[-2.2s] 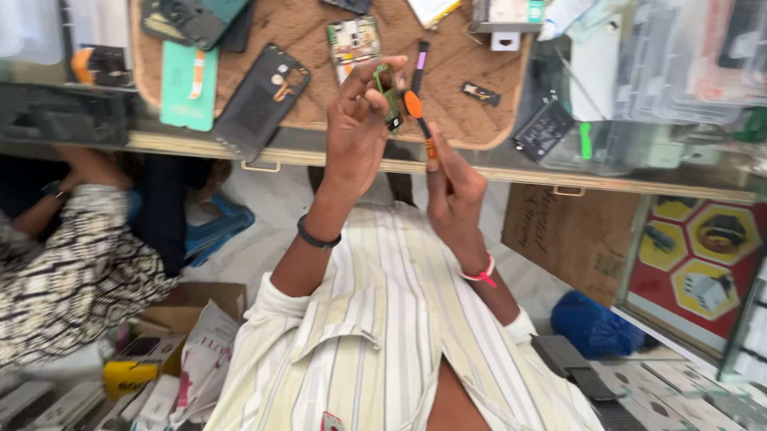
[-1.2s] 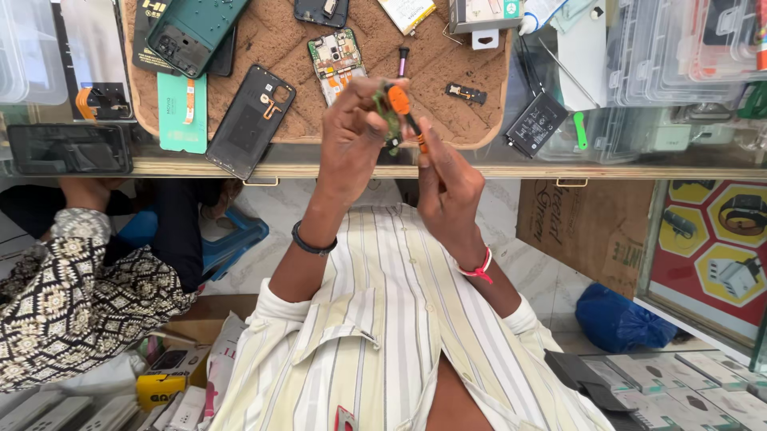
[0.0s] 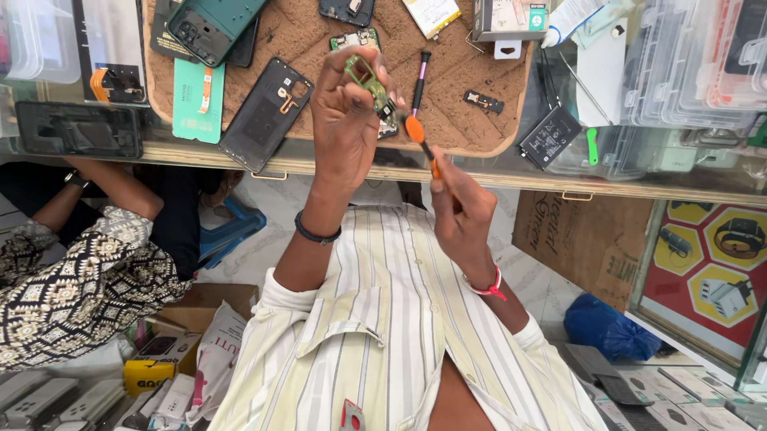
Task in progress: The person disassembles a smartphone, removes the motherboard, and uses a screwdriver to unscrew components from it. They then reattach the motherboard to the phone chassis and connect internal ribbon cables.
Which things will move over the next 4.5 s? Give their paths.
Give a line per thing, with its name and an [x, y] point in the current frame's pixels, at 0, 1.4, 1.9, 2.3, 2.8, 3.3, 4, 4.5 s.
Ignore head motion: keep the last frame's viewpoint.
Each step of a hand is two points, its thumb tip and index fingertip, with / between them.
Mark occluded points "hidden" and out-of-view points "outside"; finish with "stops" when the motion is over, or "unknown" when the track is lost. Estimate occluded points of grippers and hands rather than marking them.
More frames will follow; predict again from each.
orange and black toothbrush: [435, 168] [438, 159] [445, 140] [429, 168] [425, 156] [420, 173] [453, 174] [466, 171]
small green circuit board: [373, 92] [400, 100] [411, 116] [383, 107] [392, 115] [373, 95] [389, 95] [392, 113]
left hand: [366, 98]/[374, 56] [396, 109]/[412, 72] [403, 118]/[420, 82] [377, 117]/[396, 75] [385, 121]/[401, 81] [365, 107]/[375, 63] [378, 98]/[371, 70] [379, 107]/[385, 99]
right hand: [434, 177]/[437, 147] [438, 168]/[441, 136] [440, 152]/[448, 118] [433, 172]/[431, 142] [430, 166]/[432, 134] [424, 180]/[419, 153] [450, 181]/[458, 156] [456, 177]/[459, 150]

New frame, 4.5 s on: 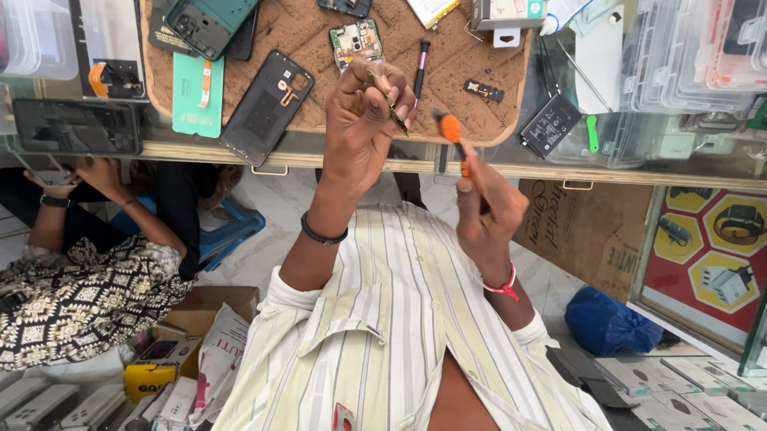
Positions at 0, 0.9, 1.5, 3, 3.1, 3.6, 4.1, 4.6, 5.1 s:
orange and black toothbrush: [466, 168] [443, 172] [470, 164] [533, 109] [524, 110] [493, 93] [441, 116] [436, 124] [450, 129]
small green circuit board: [392, 109] [390, 110] [397, 94] [481, 119] [474, 117] [439, 118] [394, 70] [397, 67] [388, 65]
left hand: [379, 103]/[384, 96] [385, 113]/[387, 105] [389, 84]/[389, 79] [480, 123]/[469, 96] [473, 121]/[460, 95] [426, 123]/[432, 89] [380, 77]/[379, 35] [400, 74]/[401, 29] [389, 65]/[389, 27]
right hand: [457, 173]/[459, 146] [444, 182]/[443, 154] [474, 176]/[476, 146] [506, 137]/[498, 133] [495, 135]/[490, 133] [465, 130]/[458, 139] [443, 130]/[448, 89] [437, 142]/[437, 101] [449, 142]/[450, 105]

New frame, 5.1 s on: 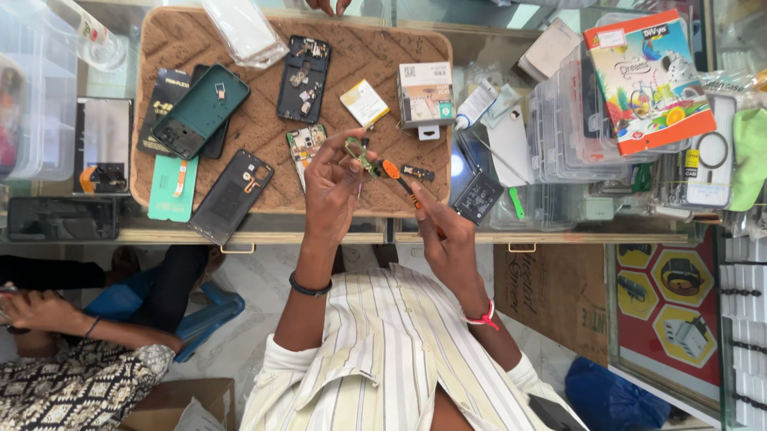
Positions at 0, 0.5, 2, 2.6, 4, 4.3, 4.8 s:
orange and black toothbrush: [417, 202] [419, 208] [414, 219] [408, 222] [405, 214] [408, 211] [413, 208]
small green circuit board: [361, 157] [370, 167] [353, 181] [348, 177] [356, 179] [360, 175] [367, 182]
left hand: [361, 157]/[360, 129] [371, 173]/[369, 138] [353, 187]/[353, 156] [343, 182]/[348, 150] [358, 187]/[361, 159] [362, 189]/[368, 161] [378, 191]/[379, 162]
right hand: [417, 212]/[414, 183] [415, 214]/[412, 189] [412, 226]/[411, 202] [409, 228]/[409, 207] [415, 223]/[407, 193] [418, 227]/[403, 201] [415, 218]/[404, 192]

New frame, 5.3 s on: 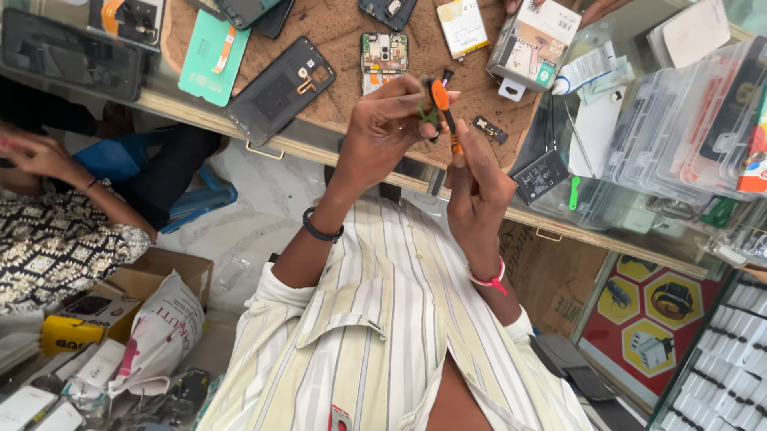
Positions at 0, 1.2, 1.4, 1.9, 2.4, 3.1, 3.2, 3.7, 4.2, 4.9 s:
orange and black toothbrush: [455, 144] [474, 80] [476, 79] [450, 68] stops
small green circuit board: [429, 110] [353, 4] [359, 8] [373, 29] [413, 57] hidden hidden hidden hidden [494, 31]
opened phone chassis with orange ribbon cables: [383, 72] [383, 72] [383, 72] [383, 72] [383, 72] [373, 59] [377, 65] [375, 68] [371, 70] [418, 39]
left hand: [438, 134]/[443, 95] [355, 4]/outside [360, 5]/outside [380, 25]/[380, 4] [408, 50]/[414, 27] [365, 50]/outside [365, 56]/[371, 4] [367, 38]/outside [353, 35]/[356, 7] [380, 28]/outside
right hand: [459, 157]/[461, 125] [466, 79]/[480, 55] [468, 74]/[480, 60] [438, 65]/[449, 51] [399, 76]/[404, 65] [401, 94]/[401, 85] [401, 95]/[402, 85] [405, 98]/[405, 87] [412, 86]/[415, 77] [483, 36]/[483, 33]

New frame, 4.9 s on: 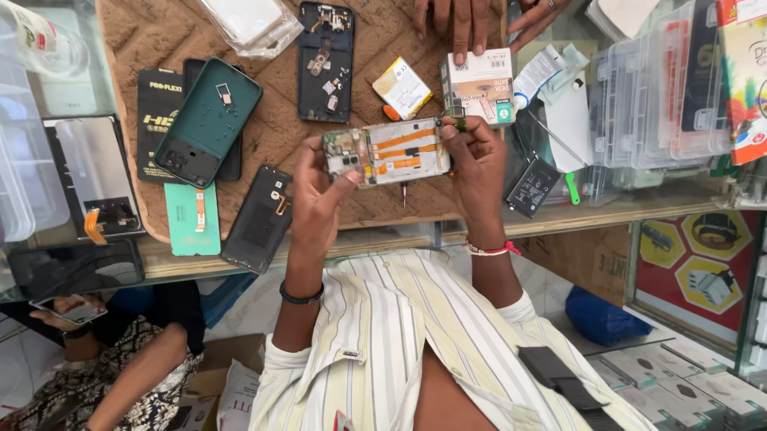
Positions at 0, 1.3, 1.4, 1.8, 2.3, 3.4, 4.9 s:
small green circuit board: [455, 123] [440, 102] [436, 116] [416, 134] [402, 152] [399, 181] [384, 199]
opened phone chassis with orange ribbon cables: [387, 153] [375, 203] [373, 205] [375, 217] [382, 235] stops
left hand: [352, 176]/[337, 141] [351, 185]/[367, 145] [353, 186]/[362, 148] [351, 186]/[364, 161] [360, 189]/[372, 187] [363, 192]/[394, 192] [389, 219]/[408, 205]
right hand: [447, 133]/[446, 127] [447, 115]/[428, 113] [445, 120]/[428, 116] [417, 144]/[411, 127] [405, 154]/[408, 115] [418, 169]/[423, 163] [404, 205]/[406, 190]

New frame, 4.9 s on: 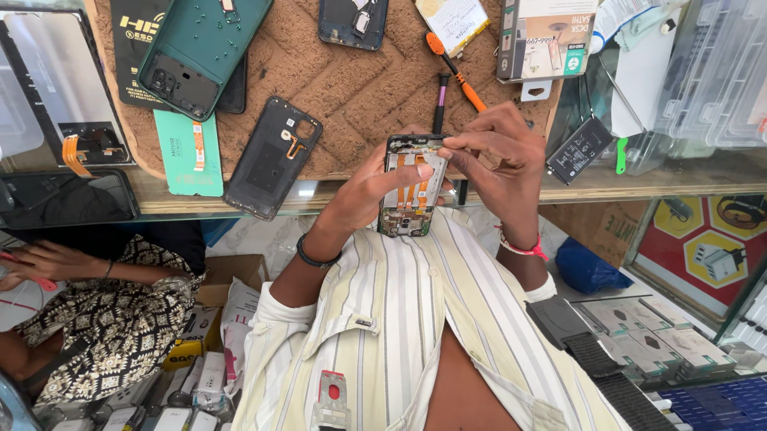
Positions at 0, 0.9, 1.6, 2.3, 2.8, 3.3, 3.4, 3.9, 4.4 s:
left hand: [424, 172]/[446, 154] [393, 140]/[430, 140] [391, 136]/[422, 131] [400, 134]/[418, 143] [403, 136]/[413, 148] [403, 136]/[419, 147] [402, 136]/[419, 145] [393, 129]/[425, 130] [403, 135]/[423, 134]
right hand: [442, 155]/[449, 136] [447, 148]/[452, 131] [445, 144]/[454, 129] [451, 150]/[443, 134] [434, 177]/[429, 167] [439, 157]/[448, 140] [442, 151]/[449, 133] stops

